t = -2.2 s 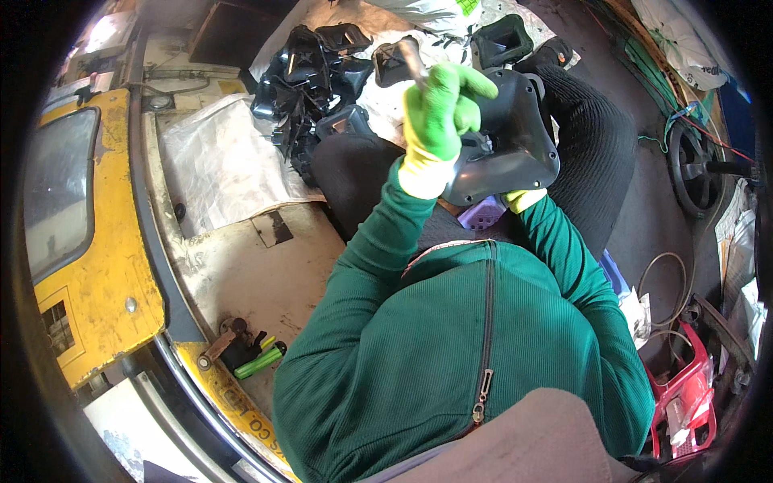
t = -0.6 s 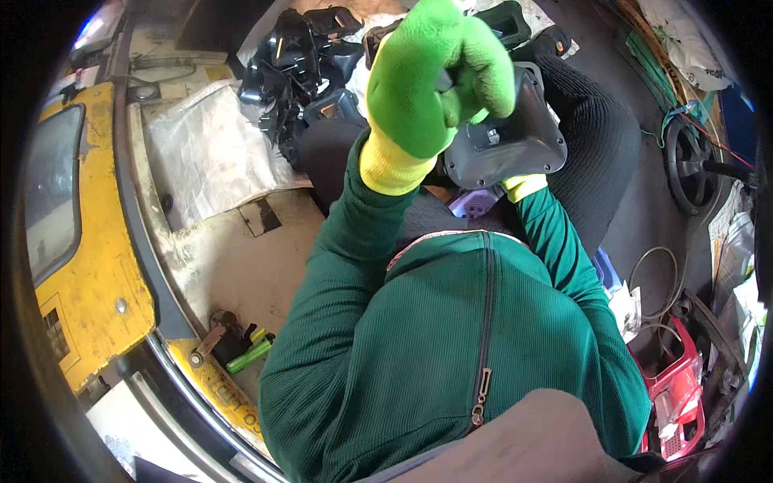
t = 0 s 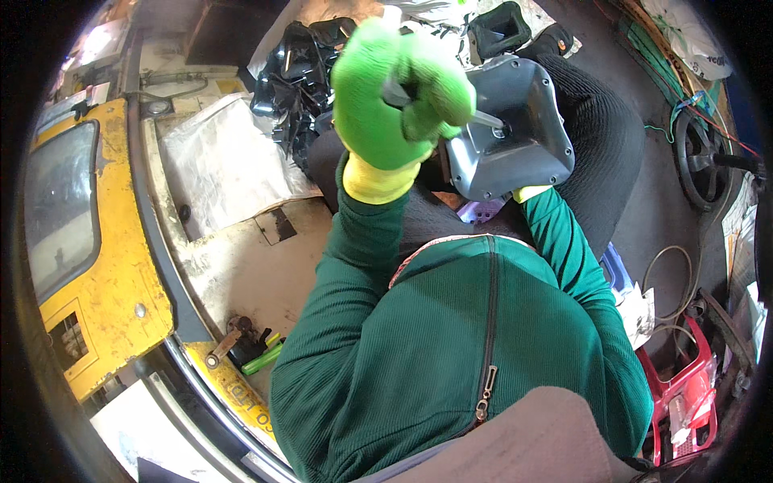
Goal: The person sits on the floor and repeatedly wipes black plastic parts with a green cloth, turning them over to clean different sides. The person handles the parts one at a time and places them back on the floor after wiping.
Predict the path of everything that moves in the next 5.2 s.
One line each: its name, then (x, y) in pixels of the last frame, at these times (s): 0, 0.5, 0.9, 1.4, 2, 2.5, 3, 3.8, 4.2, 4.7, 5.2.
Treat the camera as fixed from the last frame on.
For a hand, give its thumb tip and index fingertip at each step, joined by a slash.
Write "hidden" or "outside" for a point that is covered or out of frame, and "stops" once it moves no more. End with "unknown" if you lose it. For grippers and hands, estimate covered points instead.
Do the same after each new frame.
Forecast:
metal scraping tool: (435, 106) (503, 69) (501, 62) (454, 105) (366, 60) (348, 52) (400, 96) (350, 151) (505, 39) hidden hidden
black plastic horn-shaped part: (507, 128) (511, 140) (509, 135) (497, 145) (477, 41) (448, 47) (426, 62) stops
black plastic horn-shaped part: (386, 55) (386, 55) (386, 55) (386, 55) (397, 56) (385, 46) (466, 55) (488, 113) (501, 130) (519, 120) (520, 116)
left hand: (426, 70)/(454, 94) (514, 57)/(530, 108) (509, 60)/(521, 113) (451, 78)/(472, 108) (383, 60)/(373, 63) (364, 48)/(366, 50) (419, 94)/(429, 85) (291, 109)/(340, 123) (505, 41)/(526, 88) (541, 36)/(559, 74) (578, 26)/(586, 72)
right hand: (487, 141)/(492, 120) (487, 143)/(494, 122) (482, 140)/(489, 120) (481, 154)/(488, 135) (496, 42)/(491, 47) (479, 37)/(488, 39) (458, 74)/(442, 64) (496, 139)/(502, 122) (490, 149)/(493, 138) (504, 140)/(510, 118) (536, 125)/(523, 118)

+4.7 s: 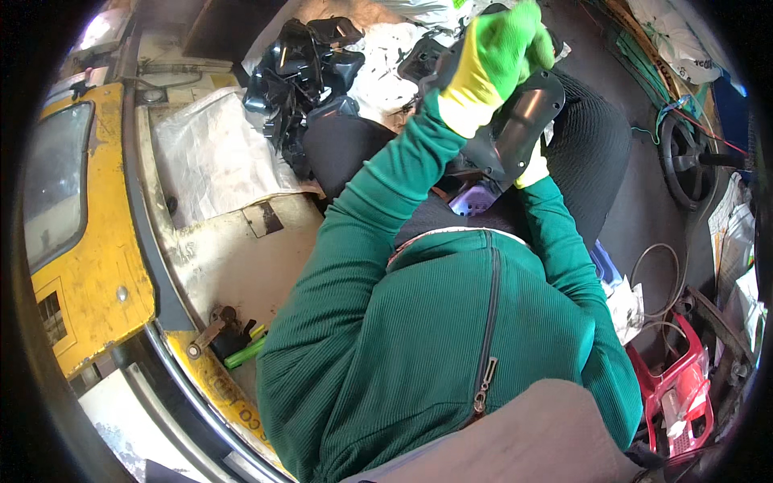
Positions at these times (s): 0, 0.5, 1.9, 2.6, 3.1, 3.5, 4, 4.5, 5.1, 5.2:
metal scraping tool: hidden hidden hidden (505, 61) hidden hidden hidden hidden (498, 27) (493, 31)
black plastic horn-shaped part: (507, 118) (508, 117) (490, 135) (494, 122) (506, 119) (509, 114) (503, 116) (512, 113) (506, 105) (510, 110)
left hand: (531, 27)/(547, 61) (562, 12)/(571, 53) (514, 84)/(515, 119) (501, 69)/(515, 110) (461, 31)/(492, 70) (461, 28)/(476, 52) (496, 43)/(503, 62) (494, 38)/(504, 59) (492, 39)/(512, 67) (488, 11)/(502, 37)
right hand: (493, 136)/(499, 116) (524, 125)/(511, 117) (488, 138)/(499, 110) (482, 142)/(485, 122) (489, 142)/(496, 124) (496, 120)/(507, 94) (486, 117)/(501, 90) (484, 105)/(505, 73) (475, 115)/(494, 82) (473, 115)/(492, 81)

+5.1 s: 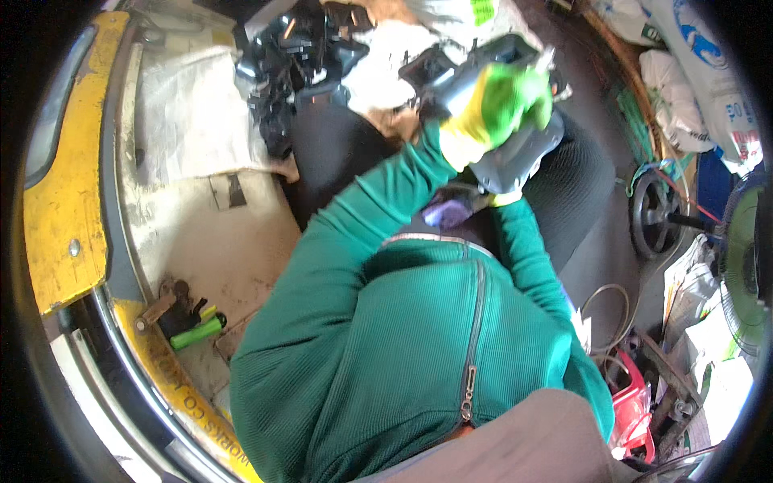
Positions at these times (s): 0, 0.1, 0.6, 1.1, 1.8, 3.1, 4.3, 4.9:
metal scraping tool: (543, 65) (539, 69) (509, 94) (540, 94) (519, 92) (314, 112) (372, 164) (484, 142)
black plastic horn-shaped part: (505, 130) (507, 136) (506, 135) (487, 139) (477, 135) (458, 66) stops
black plastic horn-shaped part: (322, 94) (322, 94) (322, 94) (322, 94) (322, 94) (331, 110) (507, 129) (509, 137)
left hand: (535, 75)/(542, 105) (545, 50)/(547, 77) (501, 14)/(519, 61) (544, 104)/(524, 132) (521, 96)/(510, 128) (329, 113)/(321, 118) (380, 132)/(400, 137) (456, 170)/(461, 140)
right hand: (475, 132)/(503, 107) (474, 132)/(501, 105) (472, 147)/(503, 118) (469, 153)/(493, 124) (459, 141)/(495, 105) (475, 71)/(492, 56) (510, 176)/(519, 160) (507, 164)/(511, 150)

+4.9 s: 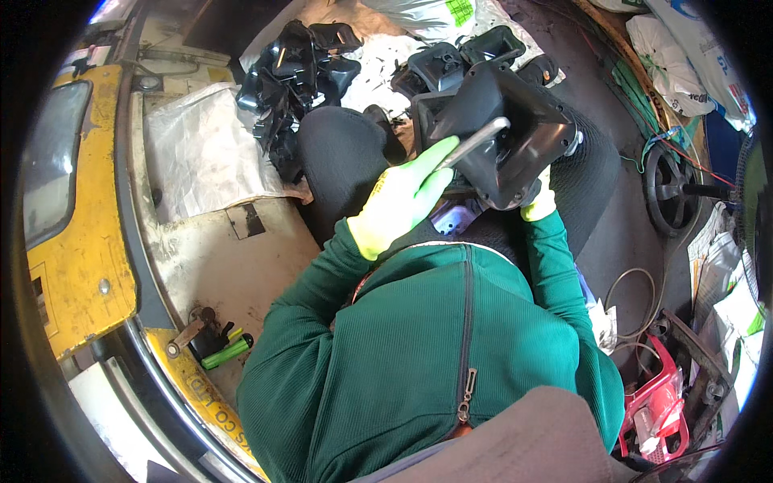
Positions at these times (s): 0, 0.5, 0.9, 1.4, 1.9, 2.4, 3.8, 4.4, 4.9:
metal scraping tool: (469, 145) (485, 139) (475, 149) (486, 146) (472, 145) (478, 130) hidden hidden hidden
black plastic horn-shaped part: (505, 133) (507, 134) (505, 133) (514, 132) (497, 139) (512, 132) (494, 146) (496, 145) (474, 111)
left hand: (444, 176)/(447, 146) (456, 167)/(465, 136) (454, 174)/(463, 146) (465, 169)/(477, 140) (452, 172)/(464, 143) (456, 157)/(465, 125) (504, 102)/(510, 131) (428, 58)/(459, 87) (435, 99)/(412, 69)
right hand: (504, 161)/(507, 146) (505, 157)/(504, 144) (501, 152)/(507, 145) (515, 159)/(525, 136) (507, 153)/(512, 132) (508, 158)/(509, 147) (485, 157)/(491, 136) (486, 166)/(489, 145) (493, 157)/(510, 127)

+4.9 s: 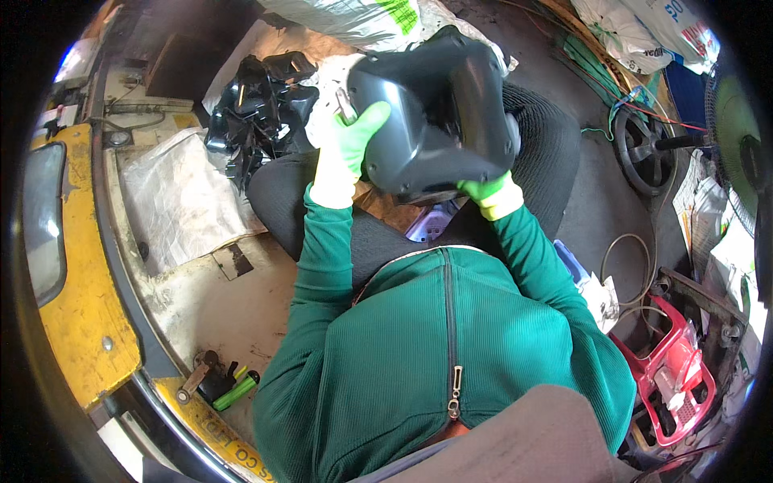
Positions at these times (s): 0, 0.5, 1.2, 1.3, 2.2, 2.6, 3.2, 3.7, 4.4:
metal scraping tool: hidden (335, 126) (439, 83) (436, 72) (469, 72) (476, 93) (486, 49) (450, 97) (223, 125)
black plastic horn-shaped part: (432, 116) (444, 131) (443, 149) (445, 148) (450, 163) (446, 149) (454, 155) (443, 151) (415, 51)
left hand: (390, 112)/(364, 87) (257, 76)/(330, 97) (439, 89)/(465, 130) (439, 84)/(464, 123) (480, 91)/(481, 106) (480, 106)/(480, 138) (493, 79)/(491, 118) (446, 90)/(458, 132) (239, 124)/(247, 126)
right hand: (458, 158)/(469, 125) (450, 146)/(458, 119) (436, 160)/(443, 132) (437, 159)/(444, 130) (452, 153)/(459, 122) (436, 153)/(445, 122) (452, 156)/(460, 124) (429, 167)/(436, 134) (419, 52)/(416, 39)

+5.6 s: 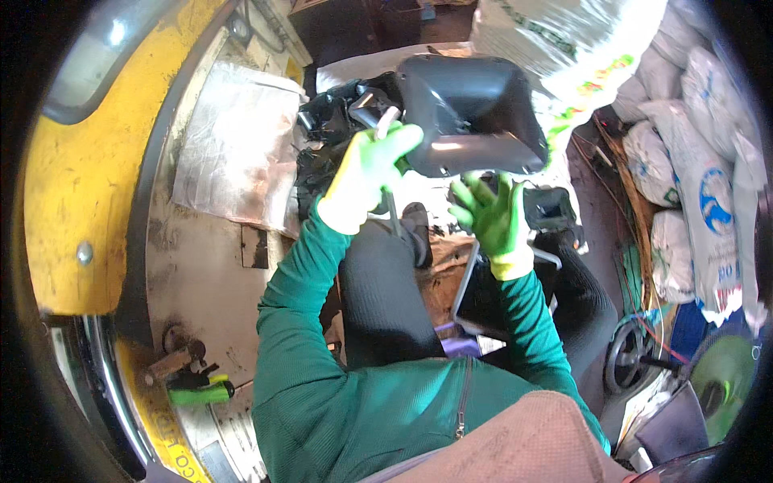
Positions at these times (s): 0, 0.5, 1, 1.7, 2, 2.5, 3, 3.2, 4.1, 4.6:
metal scraping tool: (386, 169) (473, 331) (536, 314) (544, 310) (549, 298) (481, 268) (572, 332) (587, 288) (602, 299) (570, 303)
black plastic horn-shaped part: (471, 115) (552, 285) (538, 297) (535, 294) (539, 298) (528, 294) (529, 299) (531, 304) (536, 307) (535, 299)
left hand: (412, 137)/(414, 148) (471, 353)/(474, 350) (508, 332)/(518, 308) (515, 323)/(525, 300) (520, 317)/(527, 301) (499, 252)/(505, 235) (586, 291)/(599, 317) (585, 282)/(580, 312) (598, 310)/(584, 322) (589, 295)/(584, 304)
right hand: (510, 191)/(492, 173) (531, 310)/(541, 294) (540, 304)/(549, 284) (537, 305)/(547, 290) (542, 301)/(551, 288) (542, 295)/(550, 286) (534, 304)/(532, 289) (534, 302)/(532, 286) (544, 297)/(542, 278) (546, 296)/(545, 277)

